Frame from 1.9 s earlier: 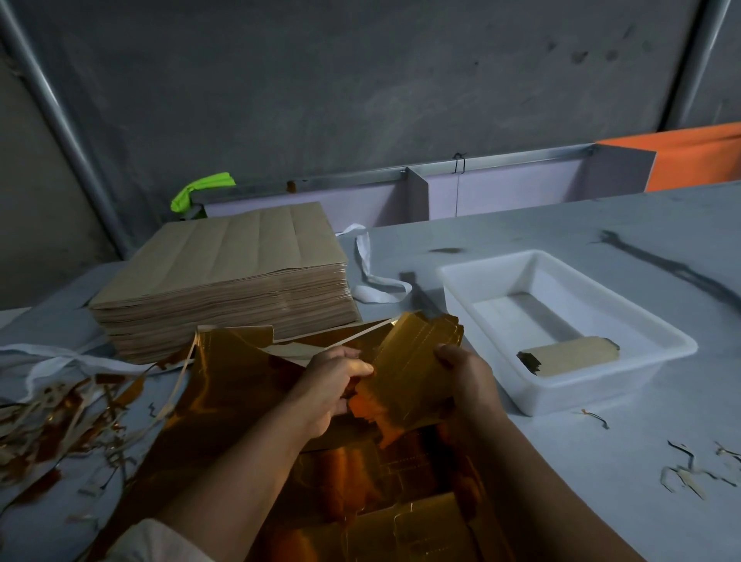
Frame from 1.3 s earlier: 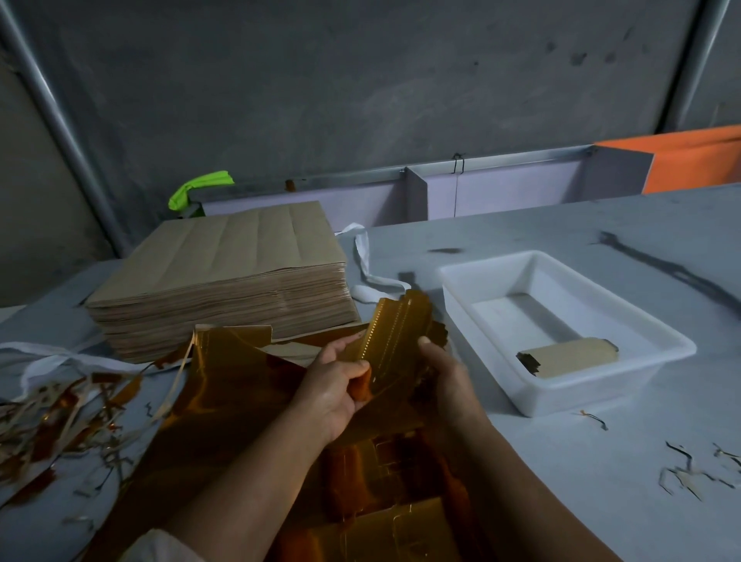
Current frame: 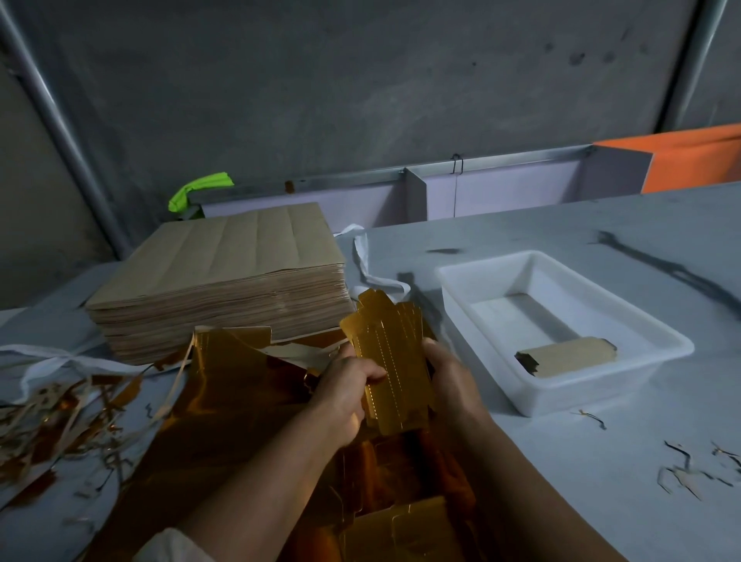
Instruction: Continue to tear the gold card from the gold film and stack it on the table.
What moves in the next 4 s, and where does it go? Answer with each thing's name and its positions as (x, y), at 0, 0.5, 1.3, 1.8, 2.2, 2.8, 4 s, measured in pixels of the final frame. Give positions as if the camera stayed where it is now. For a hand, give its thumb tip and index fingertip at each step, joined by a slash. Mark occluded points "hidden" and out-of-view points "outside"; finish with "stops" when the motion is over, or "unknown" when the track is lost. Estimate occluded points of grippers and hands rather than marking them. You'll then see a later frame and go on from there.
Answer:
bunch of gold die-cut cards: (390, 359) (383, 360) (380, 363) (435, 331) (445, 303) (442, 296) (390, 366)
large die-cut gold film sheet: (326, 467) (326, 467) (326, 467) (326, 467) (326, 467) (334, 434) (292, 455)
left hand: (382, 369)/(380, 343) (369, 359)/(354, 340) (361, 353)/(358, 341) (347, 373)/(347, 357) (418, 365)/(415, 345) (374, 335)/(376, 327) (280, 363)/(276, 344)
right hand: (418, 340)/(398, 351) (414, 354)/(402, 369) (391, 371)/(385, 366) (448, 349)/(443, 334) (454, 323)/(452, 307) (451, 311)/(449, 296) (380, 337)/(374, 329)

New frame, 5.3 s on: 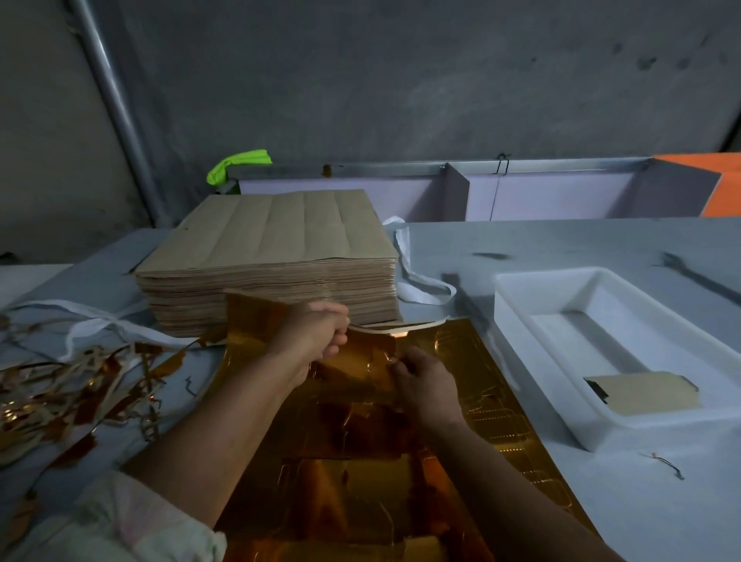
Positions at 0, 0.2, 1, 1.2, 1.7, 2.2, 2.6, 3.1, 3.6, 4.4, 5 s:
large die-cut gold film sheet: (342, 446) (342, 449) (329, 448) (329, 449) (322, 448) (317, 449) (314, 450) (315, 450) stops
gold card with kraft back: (359, 362) (363, 363) (369, 378) (368, 381) (369, 378) (360, 385) (456, 372) (479, 370) (431, 372) (446, 359) (480, 367)
left hand: (340, 317)/(348, 309) (332, 310)/(338, 298) (314, 347)/(327, 338) (310, 336)/(320, 346) (303, 316)/(314, 320) (297, 300)/(305, 303) (288, 293)/(296, 298) (291, 283)/(295, 292) (307, 280)/(312, 283) (310, 276)/(312, 274) (310, 282)/(314, 282)
right hand: (391, 355)/(385, 360) (399, 367)/(389, 377) (401, 387)/(393, 398) (403, 388)/(394, 398) (407, 386)/(397, 397) (407, 373)/(399, 379) (503, 386)/(492, 384) (496, 384)/(484, 382) (425, 357)/(431, 338) (448, 380)/(462, 357) (502, 385)/(518, 372)

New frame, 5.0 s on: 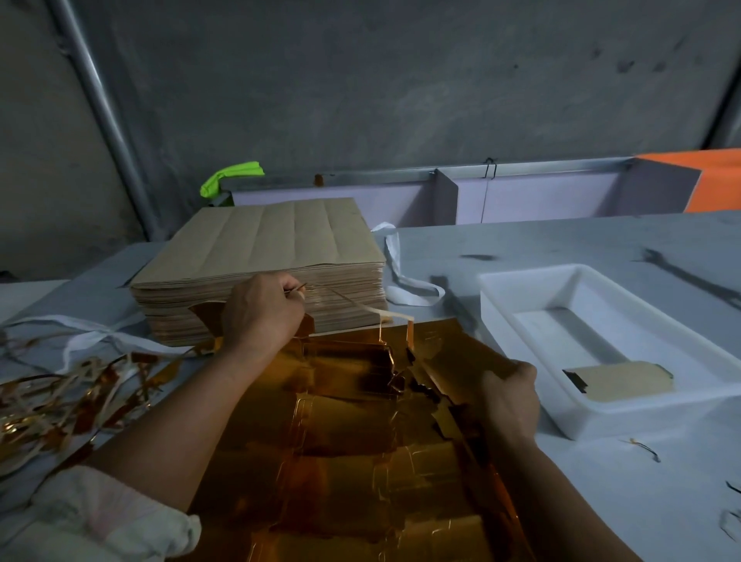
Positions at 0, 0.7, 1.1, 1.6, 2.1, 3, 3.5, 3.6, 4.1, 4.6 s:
gold card with kraft back: (463, 363) (445, 355) (443, 359) (443, 359) (443, 359) (443, 359) hidden hidden hidden hidden
gold card with kraft back: (350, 367) (350, 367) (350, 367) (344, 380) (350, 382) (371, 385) (441, 374) (462, 369) (448, 363) (450, 367)
left hand: (298, 287)/(303, 287) (298, 285)/(300, 286) (294, 288)/(299, 289) (305, 302)/(298, 272) (297, 388)/(303, 343) (300, 386)/(309, 353) stops
right hand: (487, 379)/(502, 366) (450, 359)/(455, 327) (432, 379)/(433, 351) (389, 379)/(381, 377) (391, 379)/(384, 379) (409, 375)/(408, 375) (480, 362)/(486, 353) (500, 366)/(504, 353) (478, 365)/(490, 359) (395, 391)/(403, 414)

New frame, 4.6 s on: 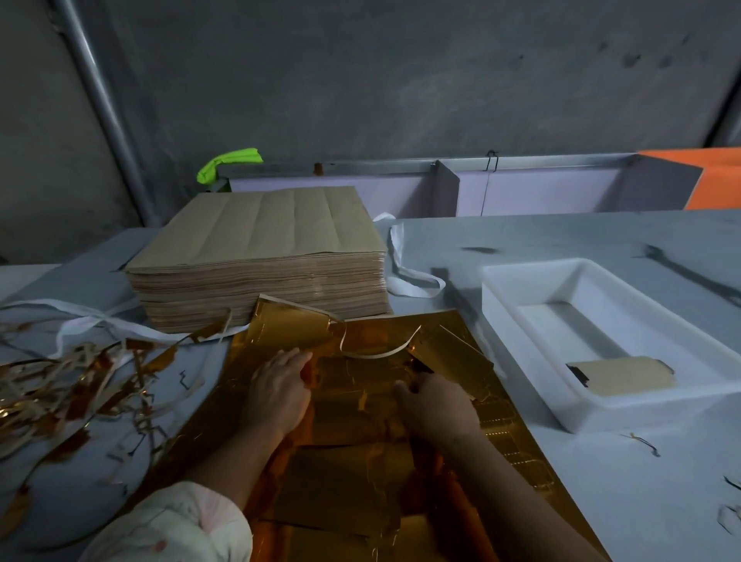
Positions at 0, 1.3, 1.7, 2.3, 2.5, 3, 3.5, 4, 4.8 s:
gold card with kraft back: (354, 417) (354, 414) (357, 416) (362, 407) (357, 414) (351, 421) (358, 410) (385, 394) (413, 389)
left hand: (296, 373)/(306, 343) (298, 358)/(302, 348) (300, 361)/(303, 351) (299, 360)/(302, 350) (299, 360)/(302, 350) (312, 360)/(303, 347) stops
right hand: (395, 382)/(404, 405) (382, 389)/(379, 397) (398, 382)/(389, 384) (406, 359)/(405, 374) (397, 379)/(400, 376) (385, 417)/(392, 388) (384, 397)/(388, 376) (411, 372)/(413, 354) (434, 361)/(431, 344)

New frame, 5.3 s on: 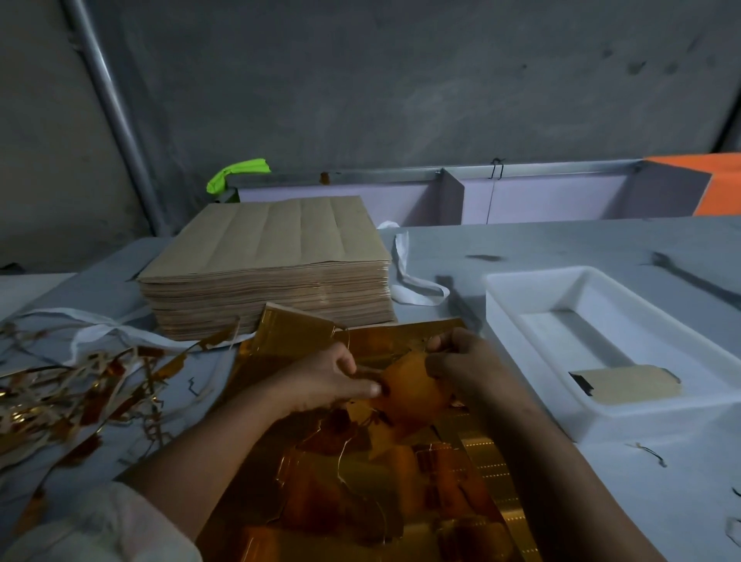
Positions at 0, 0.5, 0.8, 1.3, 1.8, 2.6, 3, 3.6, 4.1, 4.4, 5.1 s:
large die-cut gold film sheet: (318, 450) (315, 448) (316, 447) (317, 448) (318, 447) (317, 448) (318, 452) (291, 440) stops
gold card with kraft back: (410, 392) (407, 394) (411, 396) (435, 372) (464, 358) (460, 362) (460, 362) (460, 362) (460, 362) (460, 362) hidden
gold card with kraft back: (336, 494) (336, 494) (336, 494) (336, 494) (336, 494) (328, 470) (346, 451) (382, 435) (396, 435) (402, 430) (412, 423)
left hand: (378, 387)/(362, 371) (351, 387)/(356, 380) (356, 385)/(357, 379) (341, 383)/(345, 380) (329, 377)/(336, 374) (320, 348)/(325, 342) (322, 344)/(327, 338) (326, 401)/(319, 366) (345, 411)/(332, 370) (337, 408)/(339, 365) (358, 404)/(370, 390)
right hand: (422, 361)/(424, 352) (429, 367)/(431, 355) (433, 366)/(436, 355) (470, 350)/(465, 351) (505, 359)/(513, 351) (380, 439)/(377, 434) (373, 430)/(369, 420) (419, 400)/(418, 399) (428, 393)/(426, 395) (427, 386)/(427, 388) (430, 373)/(433, 380)

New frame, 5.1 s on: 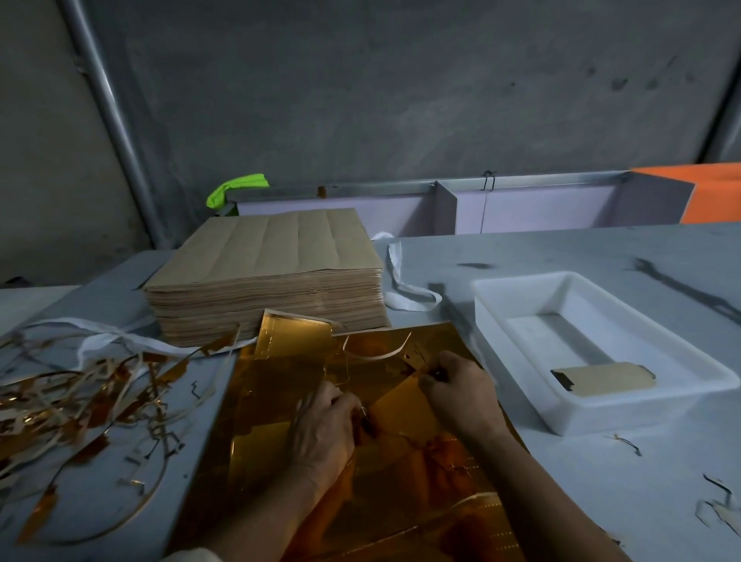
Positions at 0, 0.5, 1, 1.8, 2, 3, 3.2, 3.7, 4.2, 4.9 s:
large die-cut gold film sheet: (286, 438) (284, 438) (284, 436) (285, 437) (285, 437) (285, 437) (286, 434) (292, 422) stops
gold card with kraft back: (399, 411) (387, 408) (401, 388) (443, 361) stops
gold card with kraft back: (382, 498) (382, 498) (382, 498) (382, 498) (382, 498) (382, 498) (388, 486) (391, 444) stops
left hand: (353, 402)/(364, 389) (352, 403)/(356, 405) (343, 395)/(352, 402) (361, 404)/(360, 396) (362, 404)/(361, 395) (357, 395)/(355, 390) (354, 393)/(355, 394) (367, 383)/(359, 387) (392, 468)/(359, 389) (392, 473)/(355, 387)
right hand: (419, 370)/(421, 376) (398, 377)/(386, 368) (435, 352)/(431, 357) (479, 367)/(480, 355) (467, 363)/(480, 349) (407, 447)/(404, 431) (411, 440)/(416, 441) (409, 412)/(406, 415) (425, 395)/(421, 407) (434, 401)/(426, 409)

